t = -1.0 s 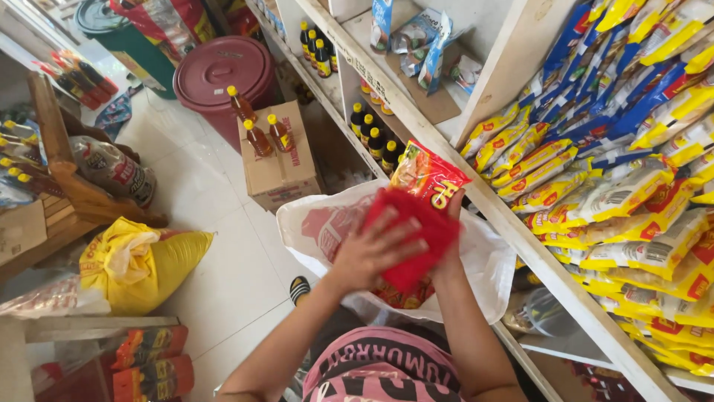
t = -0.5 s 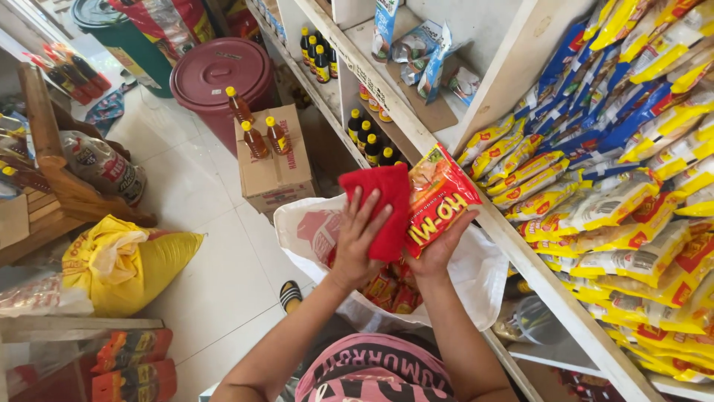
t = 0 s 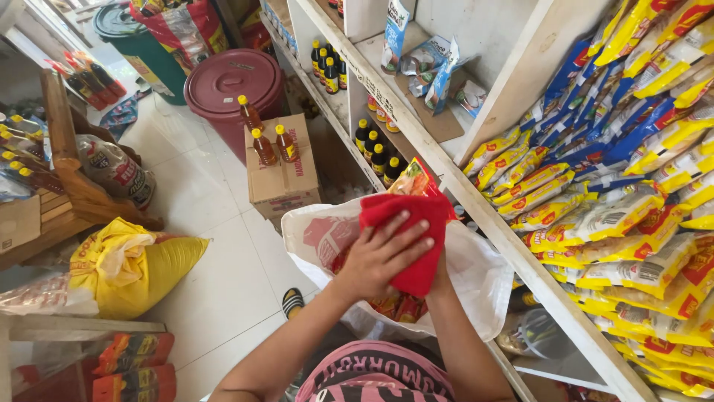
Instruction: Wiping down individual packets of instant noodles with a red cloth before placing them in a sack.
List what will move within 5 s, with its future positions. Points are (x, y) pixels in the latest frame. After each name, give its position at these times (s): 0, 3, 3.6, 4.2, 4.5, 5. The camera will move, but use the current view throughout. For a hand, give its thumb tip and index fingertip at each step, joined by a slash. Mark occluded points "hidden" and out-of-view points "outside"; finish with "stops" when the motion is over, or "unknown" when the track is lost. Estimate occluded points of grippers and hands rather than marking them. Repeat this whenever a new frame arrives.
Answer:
red cloth: (406, 240) (343, 171) (265, 255) (284, 220) (341, 165) (289, 181)
red Ho-Mi noodle packet: hidden hidden hidden (369, 224) (376, 206) (360, 184)
left hand: (405, 292)/(431, 239) (324, 160)/(326, 167) (245, 255)/(251, 255) (280, 237)/(268, 228) (357, 186)/(346, 151) (291, 176)/(290, 181)

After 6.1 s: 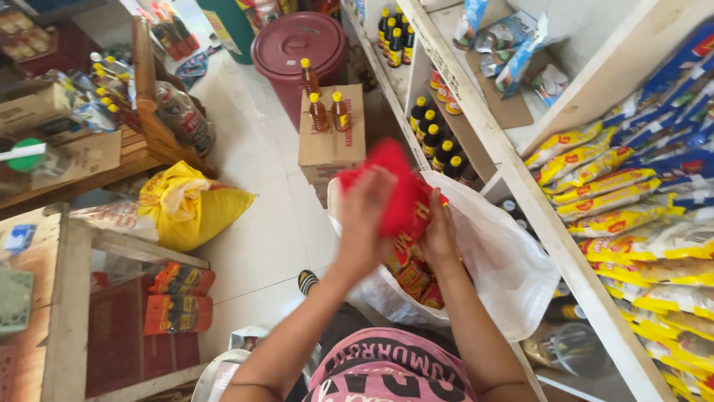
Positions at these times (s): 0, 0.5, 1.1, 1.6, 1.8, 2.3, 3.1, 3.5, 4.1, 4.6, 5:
red cloth: (385, 188) (394, 192) (412, 181) (432, 212) (386, 219) (392, 203) (398, 205) (406, 193) (419, 209) (404, 211) (381, 209)
red Ho-Mi noodle packet: (417, 212) hidden hidden (424, 176) (448, 188) (449, 203) (445, 181) (451, 173) (454, 175) (444, 186) (450, 192)
left hand: (389, 221)/(389, 172) (397, 227)/(400, 177) (409, 227)/(423, 175) (431, 260)/(451, 211) (386, 255)/(404, 225) (404, 210)/(398, 221) (410, 240)/(397, 190) (419, 226)/(404, 182) (428, 244)/(431, 195) (398, 250)/(428, 213) (387, 221)/(393, 198)
right hand: (434, 192)/(414, 193) (410, 191)/(408, 182) (456, 169)/(426, 161) (472, 169)/(446, 156) (495, 163)/(470, 144) (448, 179)/(454, 173) (438, 186)/(438, 176) (453, 176)/(451, 162) (486, 170)/(452, 164) (477, 159)/(436, 162) (492, 169)/(469, 166)

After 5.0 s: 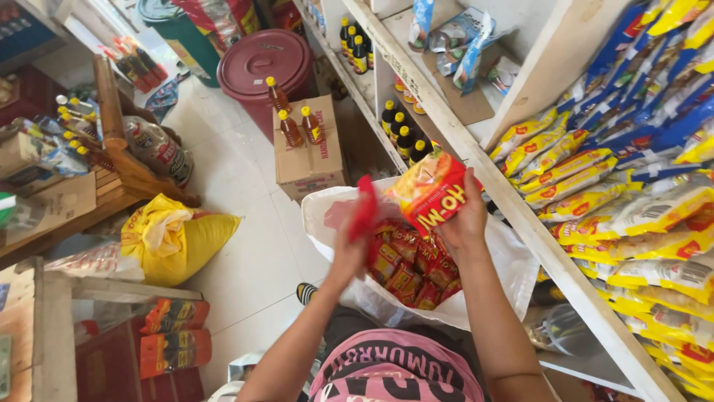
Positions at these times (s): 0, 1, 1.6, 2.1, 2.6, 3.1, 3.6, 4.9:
red cloth: (363, 218) (411, 204) (421, 188) (429, 178) (377, 159) (428, 207) (413, 222) (416, 191)
red Ho-Mi noodle packet: (431, 193) (438, 166) (445, 187) (451, 206) (422, 213) (438, 206) (452, 200) (444, 204)
left hand: (371, 229)/(374, 205) (412, 243)/(430, 192) (418, 231)/(441, 178) (419, 216)/(449, 170) (383, 177)/(387, 131) (424, 252)/(449, 202) (392, 258)/(428, 214) (411, 211)/(438, 187)
right hand: (470, 167)/(447, 165) (466, 183)/(439, 177) (420, 212)/(424, 194) (415, 225)/(424, 200) (435, 207)/(428, 196) (463, 176)/(430, 177) (491, 177)/(460, 179) (430, 208)/(437, 181)

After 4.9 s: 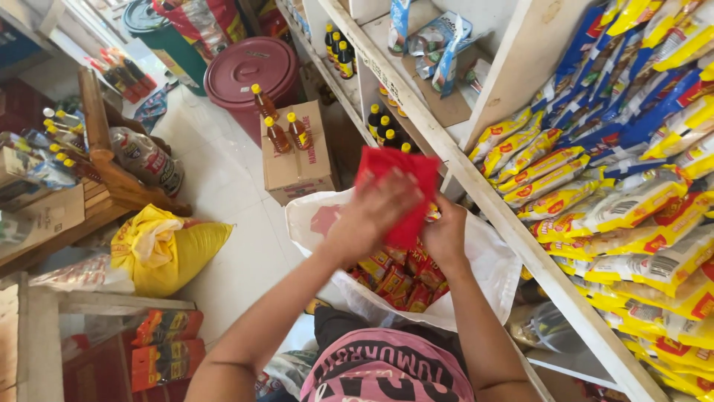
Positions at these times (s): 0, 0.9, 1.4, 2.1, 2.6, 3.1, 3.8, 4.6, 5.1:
red cloth: (397, 194) (401, 200) (409, 226) (396, 190) (377, 205) (434, 208) (444, 220) (418, 205) (376, 176)
red Ho-Mi noodle packet: (427, 207) (438, 206) (414, 192) (433, 185) (439, 203) (419, 167) (426, 171) (413, 154) (429, 179)
left hand: (395, 214)/(418, 190) (386, 243)/(412, 196) (407, 239)/(436, 223) (394, 227)/(416, 182) (366, 213)/(387, 201) (414, 234)/(443, 199) (436, 254)/(459, 209) (405, 265)/(426, 196) (391, 233)/(396, 173)
right hand: (414, 212)/(419, 185) (462, 180)/(429, 181) (463, 167)/(420, 183) (437, 188)/(430, 179) (448, 208)/(443, 191) (471, 180)/(431, 171) (480, 181)/(442, 168) (469, 194)/(443, 180) (474, 184)/(432, 167)

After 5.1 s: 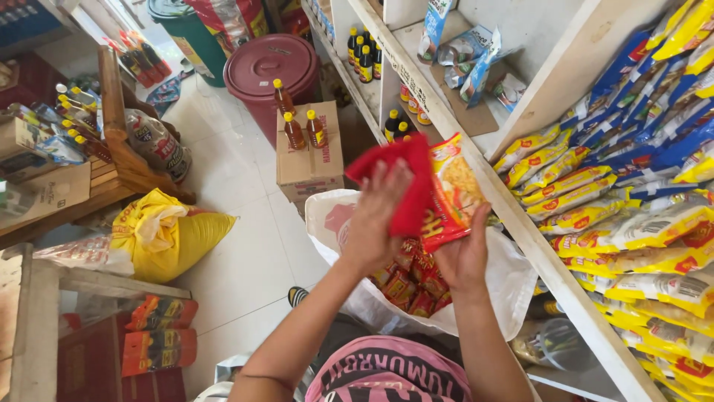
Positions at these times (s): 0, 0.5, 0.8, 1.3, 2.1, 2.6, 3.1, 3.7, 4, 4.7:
red cloth: (397, 183) (401, 197) (388, 169) (434, 223) (367, 175) (395, 192) (359, 180) (402, 225) (416, 221) (353, 169)
red Ho-Mi noodle packet: (447, 192) (446, 179) (438, 197) (410, 168) (429, 199) (439, 203) (435, 193) (427, 187) (432, 177) (410, 215)
left hand: (406, 242)/(418, 183) (407, 234)/(418, 184) (391, 209)/(403, 154) (426, 255)/(457, 212) (384, 209)/(372, 163) (372, 226)/(399, 178) (354, 202)/(360, 166) (407, 244)/(396, 199) (417, 254)/(416, 210) (363, 186)/(364, 166)
right hand: (493, 202)/(451, 181) (490, 196)/(446, 177) (423, 219)/(432, 193) (416, 219)/(425, 200) (436, 227)/(437, 194) (440, 226)/(443, 196) (485, 193)/(448, 178) (458, 199)/(438, 187) (453, 201)/(439, 189) (455, 205)/(423, 202)

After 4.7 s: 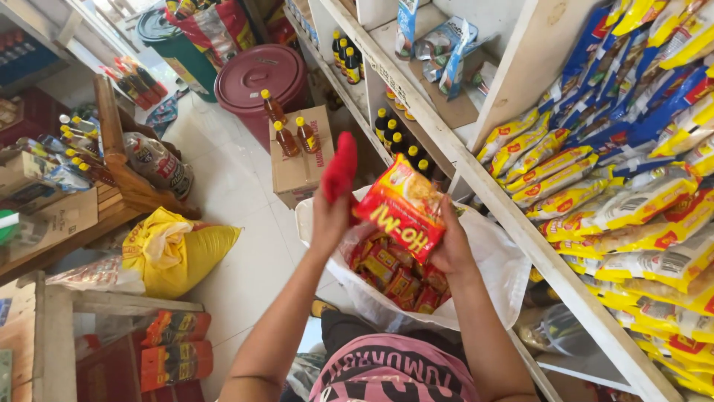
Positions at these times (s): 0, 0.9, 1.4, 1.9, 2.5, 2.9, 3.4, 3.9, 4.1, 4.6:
red cloth: (340, 170) (340, 188) (358, 163) (457, 179) (512, 224) (523, 278) (533, 309) (547, 318) (583, 337) (528, 310)
red Ho-Mi noodle packet: (404, 209) (405, 205) (430, 220) (473, 224) (517, 257) (529, 287) (544, 326) (560, 364) (555, 364) (544, 365)
left hand: (352, 185)/(351, 165) (343, 184)/(336, 183) (365, 164)/(363, 170) (437, 221)/(470, 175) (491, 243)/(509, 228) (489, 298)/(522, 285) (485, 318)/(547, 322) (513, 322)/(563, 325) (515, 329)/(603, 351) (499, 308)/(525, 318)
right hand: (447, 193)/(416, 194) (429, 193)/(417, 194) (460, 196)/(447, 198) (477, 220)/(470, 216) (530, 246)/(545, 227) (545, 307)/(524, 280) (577, 356)/(577, 320) outside/(611, 392) (556, 382)/(551, 345) outside

